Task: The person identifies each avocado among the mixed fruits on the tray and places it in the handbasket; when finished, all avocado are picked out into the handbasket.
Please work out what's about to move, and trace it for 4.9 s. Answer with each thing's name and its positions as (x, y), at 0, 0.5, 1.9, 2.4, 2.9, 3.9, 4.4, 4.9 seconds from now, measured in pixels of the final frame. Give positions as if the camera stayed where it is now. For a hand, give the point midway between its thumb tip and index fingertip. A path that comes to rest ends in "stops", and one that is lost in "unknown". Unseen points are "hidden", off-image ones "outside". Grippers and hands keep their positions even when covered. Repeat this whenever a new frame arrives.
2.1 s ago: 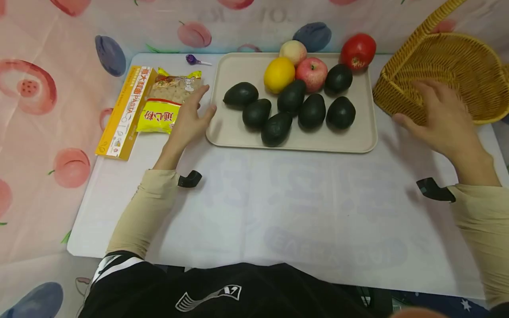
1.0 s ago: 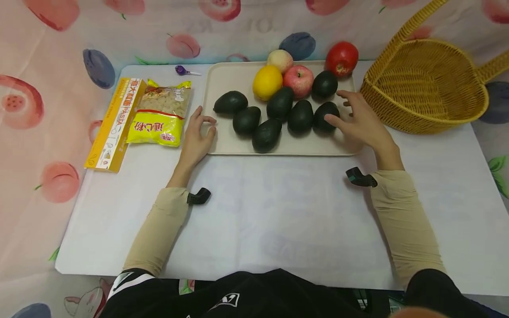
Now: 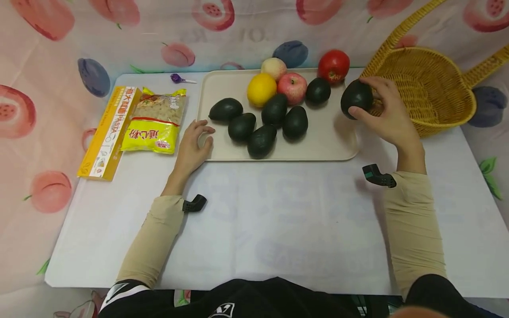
dark green avocado: (356, 99) (374, 95) (389, 89) (382, 93) (378, 94) stops
right hand: (356, 96) (375, 93) (395, 87) (385, 92) (382, 93) (377, 78) (347, 84) (327, 87)

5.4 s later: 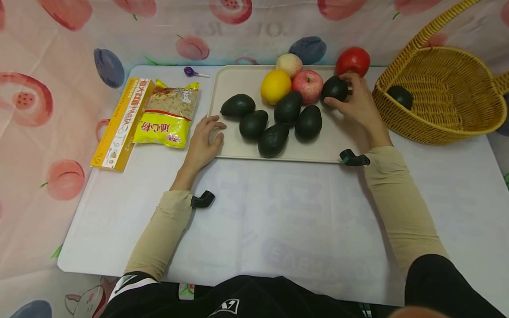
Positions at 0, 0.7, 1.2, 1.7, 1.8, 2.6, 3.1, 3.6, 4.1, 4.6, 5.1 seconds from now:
dark green avocado: (335, 91) (336, 97) (347, 91) (355, 89) (358, 88) (386, 86) (402, 89) (423, 93) (434, 95) (436, 101) (430, 107)
right hand: (335, 89) (337, 94) (348, 90) (356, 89) (359, 87) (391, 88) (408, 89) (428, 92) (440, 92) (440, 97) (431, 102)

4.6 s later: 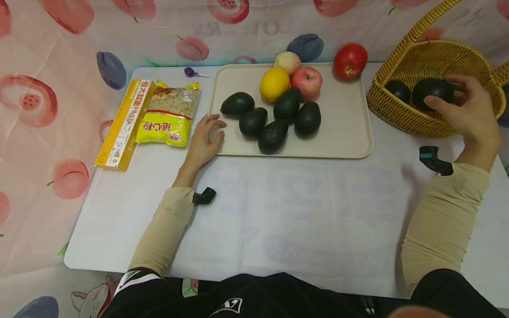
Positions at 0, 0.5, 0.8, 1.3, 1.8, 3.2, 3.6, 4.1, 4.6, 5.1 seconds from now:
dark green avocado: (433, 94) (426, 101) (423, 102) stops
right hand: (437, 91) (429, 96) (427, 100) (427, 94) (425, 88) (349, 96) (323, 105) (308, 117) (304, 119) (309, 115)

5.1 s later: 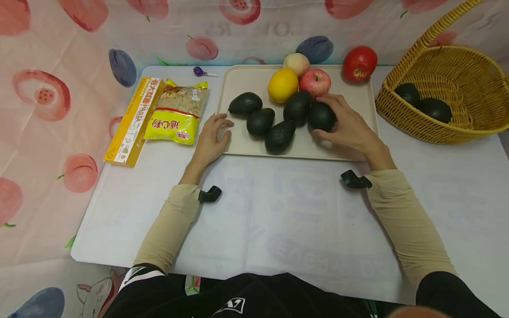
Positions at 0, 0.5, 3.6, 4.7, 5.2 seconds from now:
dark green avocado: (321, 117) (337, 106) (454, 86) (475, 98) (475, 106)
right hand: (317, 117) (332, 107) (456, 85) (478, 94) (474, 101)

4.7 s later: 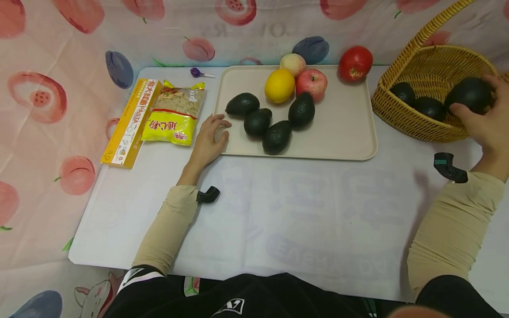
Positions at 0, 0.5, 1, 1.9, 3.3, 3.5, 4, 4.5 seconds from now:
dark green avocado: (468, 96) (469, 105) (456, 112) stops
right hand: (471, 93) (468, 99) (458, 107) (458, 94) (393, 88) (383, 89) (353, 95) (329, 104)

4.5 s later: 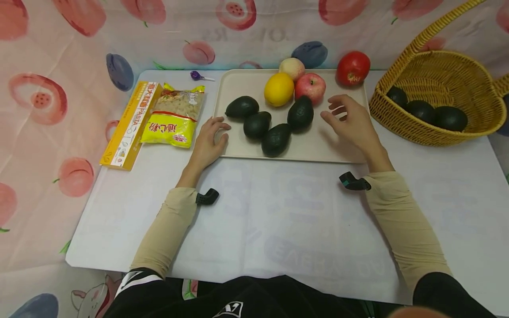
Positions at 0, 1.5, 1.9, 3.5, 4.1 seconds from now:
dark green avocado: (301, 114) (308, 109) (326, 99) (391, 83) (420, 77)
right hand: (327, 108) (311, 108) (329, 97) (396, 76) (426, 69)

